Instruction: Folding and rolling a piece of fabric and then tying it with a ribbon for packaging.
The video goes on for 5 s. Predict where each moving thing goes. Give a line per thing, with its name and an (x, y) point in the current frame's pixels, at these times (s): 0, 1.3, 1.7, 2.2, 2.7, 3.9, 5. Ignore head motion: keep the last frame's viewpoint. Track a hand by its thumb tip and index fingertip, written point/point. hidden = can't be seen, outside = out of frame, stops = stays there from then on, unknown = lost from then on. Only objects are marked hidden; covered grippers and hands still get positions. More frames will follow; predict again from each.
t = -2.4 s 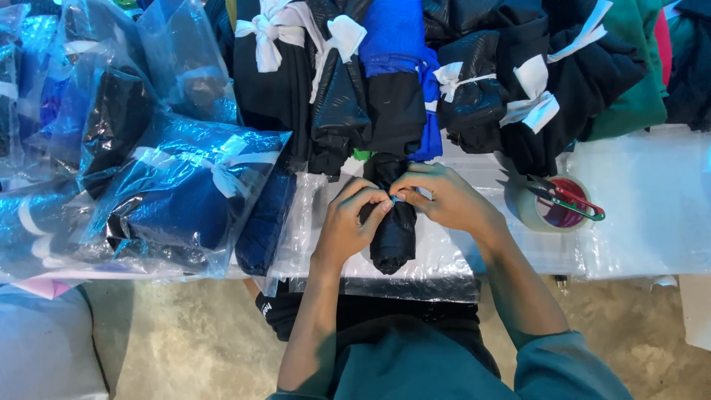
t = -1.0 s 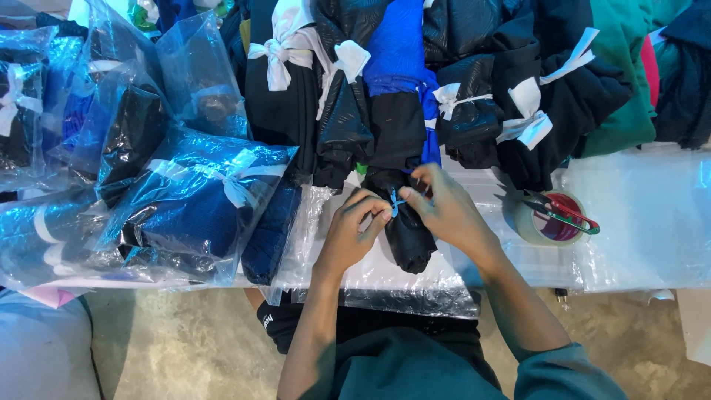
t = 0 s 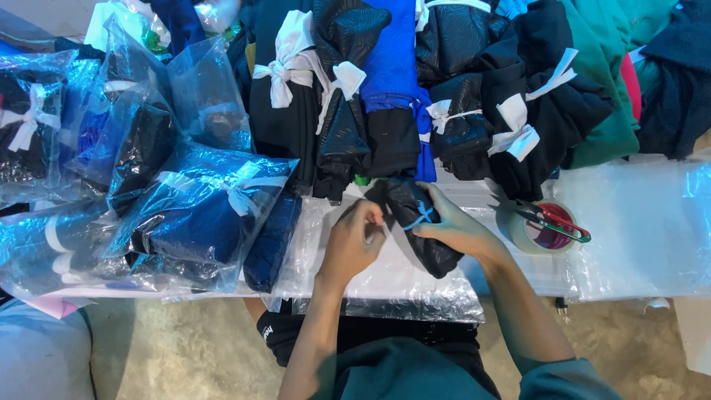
black fabric roll with blue tie: (418, 226) (466, 211) (496, 180) (503, 192) (476, 201) (429, 238) (387, 240)
clear plastic bag: (383, 267) (366, 248) (369, 245) (371, 244) (374, 244) (388, 247) (394, 246)
left hand: (382, 231)/(381, 221) (434, 232)/(437, 207) (402, 216)/(417, 198) (393, 205)/(415, 205) (395, 217)/(406, 195) (438, 229)/(422, 191) (411, 236)/(395, 204)
right hand: (413, 230)/(407, 186) (471, 210)/(470, 183) (510, 184)/(509, 158) (479, 207)/(511, 172) (471, 212)/(495, 170) (445, 234)/(431, 202) (412, 239)/(404, 222)

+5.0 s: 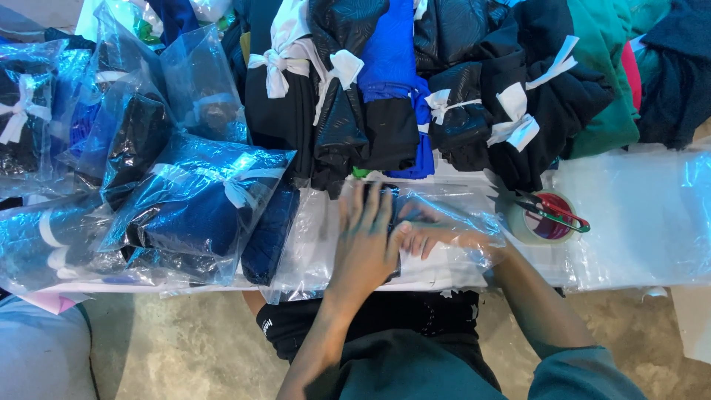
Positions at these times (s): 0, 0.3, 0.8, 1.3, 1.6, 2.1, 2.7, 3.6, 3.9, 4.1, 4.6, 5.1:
black fabric roll with blue tie: (384, 231) (405, 230) (395, 234) (367, 230) (348, 233) (331, 236) (318, 238) stops
clear plastic bag: (391, 237) (406, 235) (406, 234) (406, 236) (403, 240) (398, 245) (392, 236) (389, 235) (386, 241) stops
black patterned fabric bundle: (340, 111) (340, 111) (340, 111) (340, 111) (340, 111) (340, 111) (340, 111) (340, 111) (340, 111) (340, 111) (340, 111) (342, 89)
left hand: (408, 226)/(391, 194) (429, 228)/(414, 191) (422, 229)/(401, 186) (407, 227)/(378, 189) (418, 230)/(386, 191) (412, 229)/(382, 194) (393, 231)/(361, 188) (418, 233)/(398, 192) (395, 217)/(382, 189) (395, 191)/(384, 173) (377, 173)/(376, 164) (354, 127)/(310, 85)
right hand: (410, 230)/(400, 214) (440, 227)/(434, 237) (417, 227)/(403, 217) (398, 237)/(385, 237) (397, 231)/(384, 240) (398, 227)/(379, 228) (439, 214)/(409, 199) (442, 219)/(459, 181) (406, 229)/(400, 205) (404, 227)/(400, 206) (394, 186)/(386, 172) (375, 122)/(358, 84)

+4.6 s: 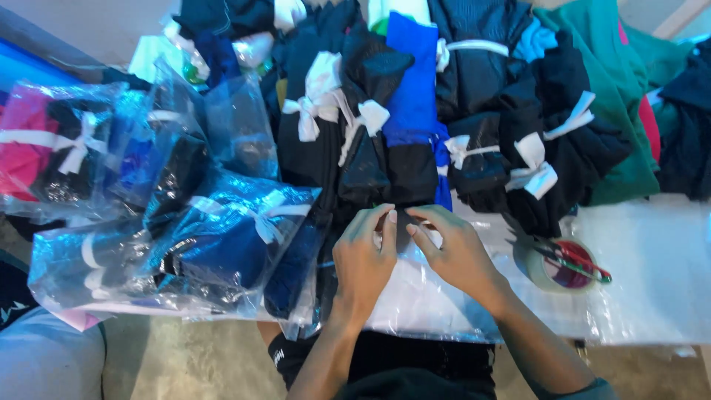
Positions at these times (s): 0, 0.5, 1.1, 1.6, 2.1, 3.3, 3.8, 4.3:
black patterned fabric bundle: (366, 147) (367, 132) (413, 196) (425, 267) stops
white ribbon: (370, 118) (367, 116) (417, 201) (436, 260) (428, 250) (423, 251) (448, 228) (476, 229)
left hand: (396, 214)/(395, 205) (377, 170)/(339, 130) (398, 227)/(395, 200) (414, 270)/(422, 256) (414, 262)/(419, 256) (411, 260)/(410, 260) (398, 255)/(386, 231) (421, 249)/(393, 216)
right hand: (412, 227)/(404, 211) (397, 164)/(382, 127) (404, 205)/(406, 197) (422, 273)/(427, 261) (430, 261)/(420, 254) (435, 248)/(431, 244) (460, 226)/(450, 242) (462, 233)/(462, 228)

